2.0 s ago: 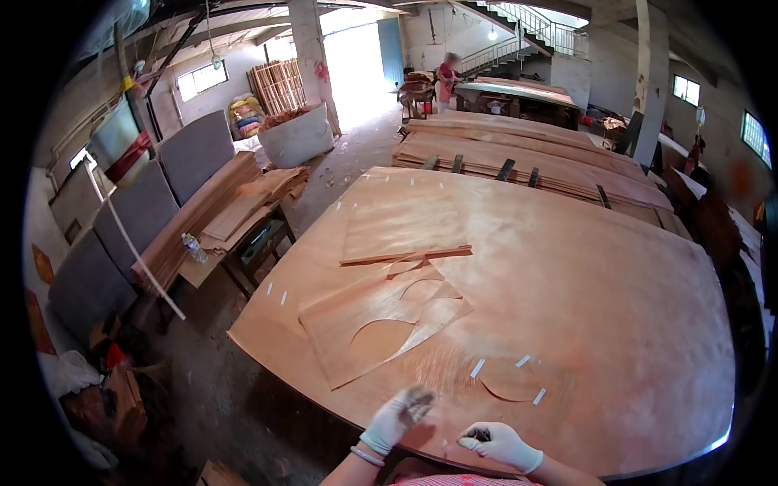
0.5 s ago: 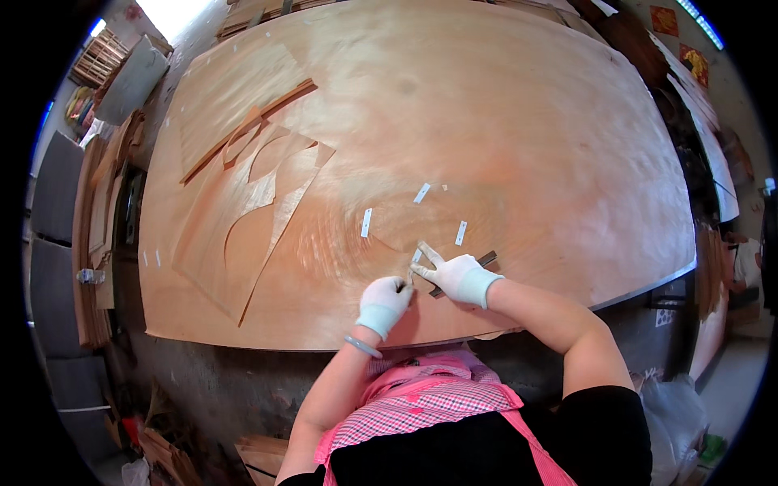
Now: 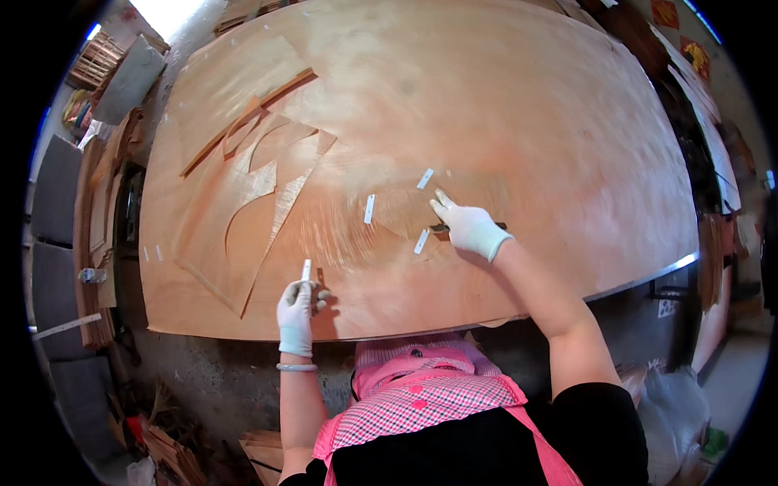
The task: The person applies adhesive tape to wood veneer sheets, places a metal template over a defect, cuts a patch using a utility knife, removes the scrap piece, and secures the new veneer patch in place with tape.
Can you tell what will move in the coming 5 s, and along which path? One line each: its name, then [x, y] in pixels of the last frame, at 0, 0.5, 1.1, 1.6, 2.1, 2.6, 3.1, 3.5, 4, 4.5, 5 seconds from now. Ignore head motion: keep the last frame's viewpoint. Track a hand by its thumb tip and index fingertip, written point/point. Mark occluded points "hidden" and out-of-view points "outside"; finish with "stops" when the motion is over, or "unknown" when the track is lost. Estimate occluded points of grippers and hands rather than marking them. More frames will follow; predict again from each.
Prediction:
utility knife: [467, 227] [527, 313] [503, 297] [520, 286] [526, 276] [523, 242] [514, 142] [515, 5] [439, 156] [456, 170] [549, 254]
large veneer sheet with taped patch: [419, 158] [419, 158] [459, 162] [374, 149] [370, 126] [366, 120] [376, 112] [393, 87] [422, 82] stops
veneer offcut with oval cutouts: [252, 209] [252, 209] [252, 209] [252, 209] [252, 209] [249, 199] [150, 115] [326, 132] [334, 127] [318, 100] [323, 115]
ring-shaped veneer scrap: hidden hidden hidden hidden hidden hidden hidden [361, 159] [361, 159] [408, 164] [549, 327]
white tape strip: [306, 271] [280, 295] [250, 284] [245, 246] [180, 210] [181, 209] [83, 199] [182, 169] [304, 154] [291, 153] [329, 285]
left hand: [304, 282]/[311, 284] [277, 305]/[285, 305] [251, 289]/[258, 290] [268, 268]/[246, 261] [192, 220]/[184, 219] [191, 223]/[185, 219] [103, 207]/[97, 198] [264, 195]/[258, 182] [314, 163]/[305, 164] [303, 160]/[305, 162] [333, 295]/[339, 296]
right hand: [450, 230]/[435, 199] [504, 322]/[496, 287] [511, 293]/[510, 286] [529, 287]/[522, 274] [531, 276]/[522, 263] [525, 243]/[516, 233] [511, 145]/[511, 142] [514, 10]/outside [428, 164]/[430, 159] [433, 178]/[443, 183] [537, 260]/[539, 264]

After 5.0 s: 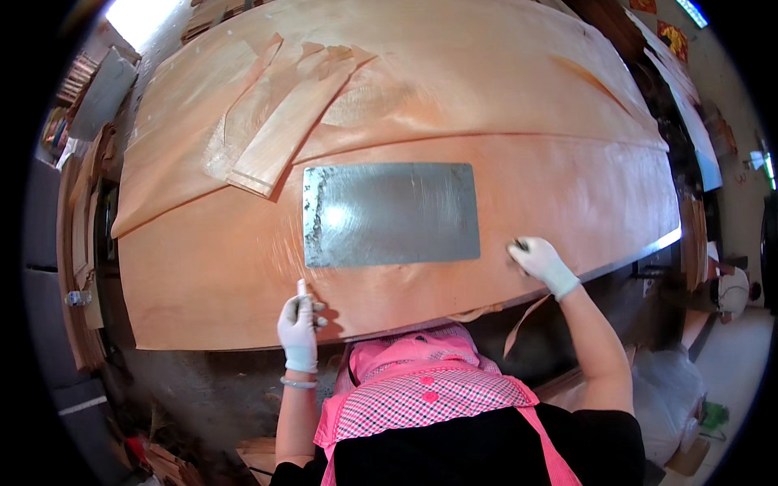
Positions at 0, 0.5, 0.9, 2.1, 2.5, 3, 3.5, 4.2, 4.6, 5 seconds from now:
utility knife: [523, 245] [487, 242] [516, 279] [550, 326] [551, 333] [552, 343] hidden hidden hidden hidden
rectangular metal plate: [390, 214] [390, 216] [429, 229] [499, 239] [505, 243] [514, 254] [514, 341] [496, 353] [494, 357] [490, 360]
white tape strip: [301, 288] [387, 300] [389, 300] [394, 294] [388, 291] [389, 302] [389, 303] [383, 301] [394, 294] [412, 297]
left hand: [306, 298]/[312, 299] [388, 333]/[379, 314] [386, 329]/[378, 308] [385, 320]/[385, 306] [381, 312]/[379, 301] [387, 309]/[379, 321] [382, 304]/[381, 312] [385, 325]/[380, 315] [389, 322]/[390, 305] [394, 320]/[404, 305]
right hand: [511, 252]/[514, 256] [464, 231]/[465, 242] [512, 247]/[504, 242] [568, 297]/[561, 289] [571, 305]/[563, 297] [572, 318]/[565, 310] [581, 355]/[573, 348] [561, 368]/[556, 366] [559, 369]/[557, 369] [556, 373]/[553, 372]

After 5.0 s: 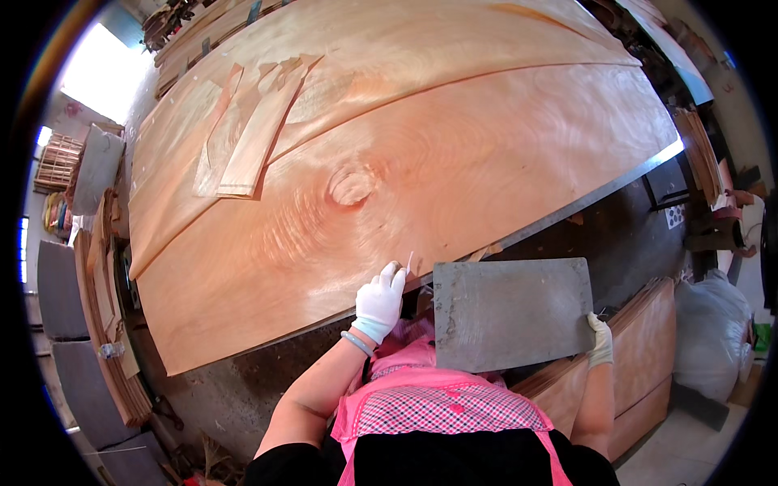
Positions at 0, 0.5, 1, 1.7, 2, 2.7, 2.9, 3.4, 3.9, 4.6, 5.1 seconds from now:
utility knife: hidden hidden hidden hidden hidden hidden hidden hidden [606, 337] [515, 239] [521, 258]
rectangular metal plate: [513, 313] [515, 317] [515, 318] [511, 318] [509, 319] [510, 319] [509, 319] [509, 319] [522, 322] [444, 265] [341, 172]
large veneer sheet with knot hole: [397, 192] [397, 192] [397, 192] [397, 192] [397, 192] [397, 192] [397, 192] [397, 192] [402, 186] [378, 175] [367, 180]
white tape strip: [408, 261] [386, 263] [388, 260] [390, 256] [417, 259] [403, 254] [402, 254] [394, 253] [393, 243] [386, 226] [401, 251]
left hand: [396, 289]/[402, 270] [386, 290]/[383, 276] [384, 284]/[383, 274] [394, 286]/[389, 265] [404, 284]/[407, 268] [394, 286]/[396, 265] [394, 286]/[396, 266] [397, 283]/[391, 265] [385, 270]/[389, 259] [375, 265]/[376, 241] [395, 282]/[396, 264]
right hand: [589, 313]/[586, 314] [589, 318]/[587, 320] [587, 318]/[586, 321] [583, 322]/[583, 323] [582, 322]/[581, 325] [582, 324]/[582, 327] [582, 325]/[581, 327] [583, 325]/[581, 327] [593, 329]/[591, 331] [500, 240]/[498, 241] [473, 184]/[461, 192]

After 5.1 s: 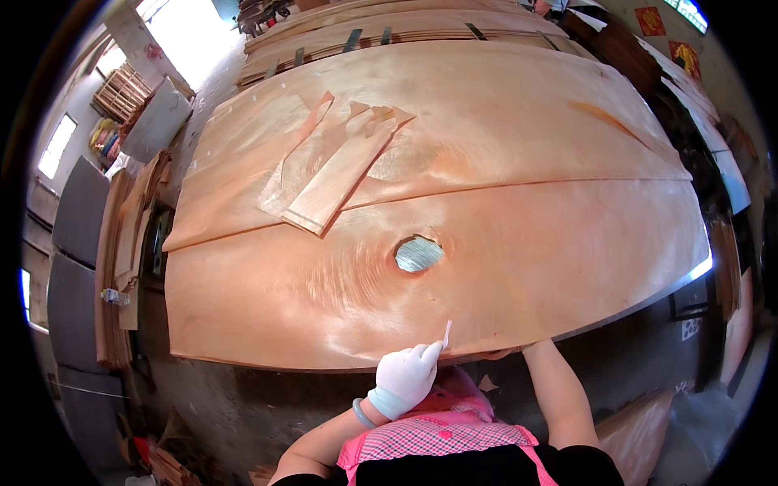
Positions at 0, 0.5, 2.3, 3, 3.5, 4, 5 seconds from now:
utility knife: [542, 358] [542, 380] [477, 233] [504, 251] [509, 264] [498, 278] [449, 282]
large veneer sheet with knot hole: [438, 267] [416, 273] stops
veneer offcut with oval cutouts: [334, 168] [333, 162] [430, 227] [437, 255] [427, 256] [414, 247] [424, 254]
white tape strip: [446, 334] [316, 198] [302, 291] [309, 319] [323, 207] [291, 238] [373, 247]
left hand: [433, 359]/[439, 344] [333, 212]/[323, 207] [302, 303]/[311, 300] [322, 320]/[322, 322] [341, 218]/[330, 211] [304, 256]/[299, 245] [391, 277]/[370, 256]
right hand: [519, 283]/[505, 286] [525, 365]/[516, 382] [458, 246]/[460, 237] [472, 250]/[485, 231] [482, 263]/[496, 249] [488, 280]/[492, 272] [429, 272]/[430, 260]

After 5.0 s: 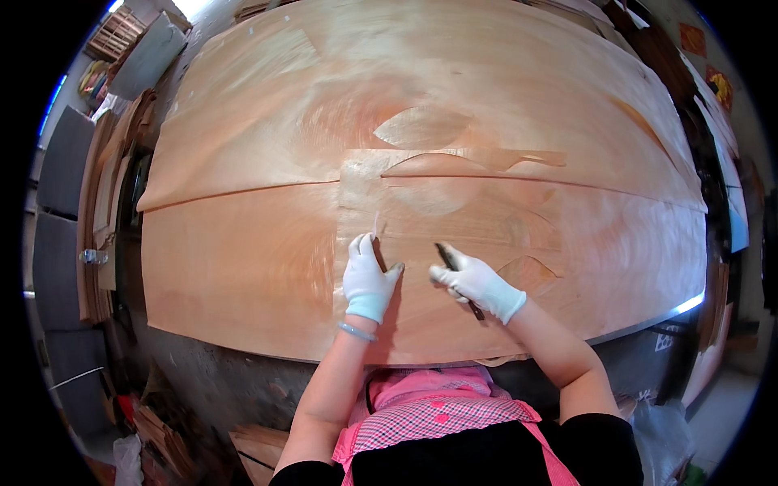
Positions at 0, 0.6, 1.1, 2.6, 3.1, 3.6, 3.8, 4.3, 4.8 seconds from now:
utility knife: [458, 281] [420, 280] [471, 237] [510, 280] [459, 252] [459, 265] [458, 266] [450, 284] [460, 280]
veneer offcut with oval cutouts: [438, 249] [437, 245] [437, 245] [437, 245] [437, 245] [437, 245] [437, 245] [416, 222] [356, 198]
white tape strip: [376, 225] [377, 228] [383, 248] [384, 257] [383, 255] [349, 230] [323, 194] [331, 178] [354, 195]
left hand: [392, 262]/[371, 236] [386, 254]/[370, 237] [398, 256]/[358, 233] [398, 257]/[362, 229] [396, 255]/[348, 224] [344, 235]/[350, 237] [334, 202]/[331, 203] [346, 197]/[332, 184] [222, 209]/[215, 209]
right hand: [439, 268]/[439, 249] [433, 294]/[417, 262] [489, 241]/[457, 236] [519, 299]/[513, 262] [448, 260]/[443, 237] [446, 274]/[435, 254] [445, 275]/[435, 255] [444, 290]/[434, 260] [450, 286]/[449, 277]

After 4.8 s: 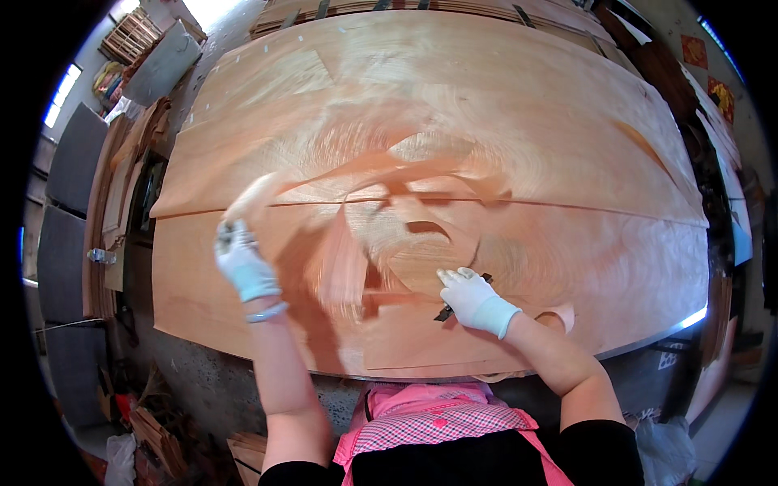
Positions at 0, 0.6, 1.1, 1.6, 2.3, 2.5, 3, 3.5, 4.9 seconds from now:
utility knife: [462, 299] [449, 301] [445, 276] [434, 266] [432, 271] [441, 302] [490, 329] [512, 313] [375, 305]
veneer offcut with oval cutouts: [365, 219] [358, 243] [358, 243] [358, 243] [358, 243] [358, 243] [358, 243] [358, 243] [180, 403]
white tape strip: [363, 216] [389, 236] [391, 259] [388, 274] [386, 265] [386, 262] [486, 285] [483, 286] [375, 277]
torn veneer piece: [456, 338] [456, 338] [456, 338] [456, 338] [456, 338] [456, 338] [456, 338] [456, 338] [342, 349]
left hand: [237, 222]/[231, 221] [388, 241]/[400, 244] [393, 264]/[398, 272] [388, 280]/[393, 287] [356, 282]/[351, 289] [385, 276]/[384, 283] [481, 292]/[478, 302] [447, 306]/[442, 301] [205, 423]/[206, 417]
right hand: [452, 305]/[452, 296] [451, 305]/[444, 293] [435, 284]/[419, 269] [418, 279]/[398, 262] [416, 285]/[390, 279] [428, 318]/[407, 300] [492, 336]/[482, 320] [504, 321]/[482, 295] [370, 321]/[373, 314]

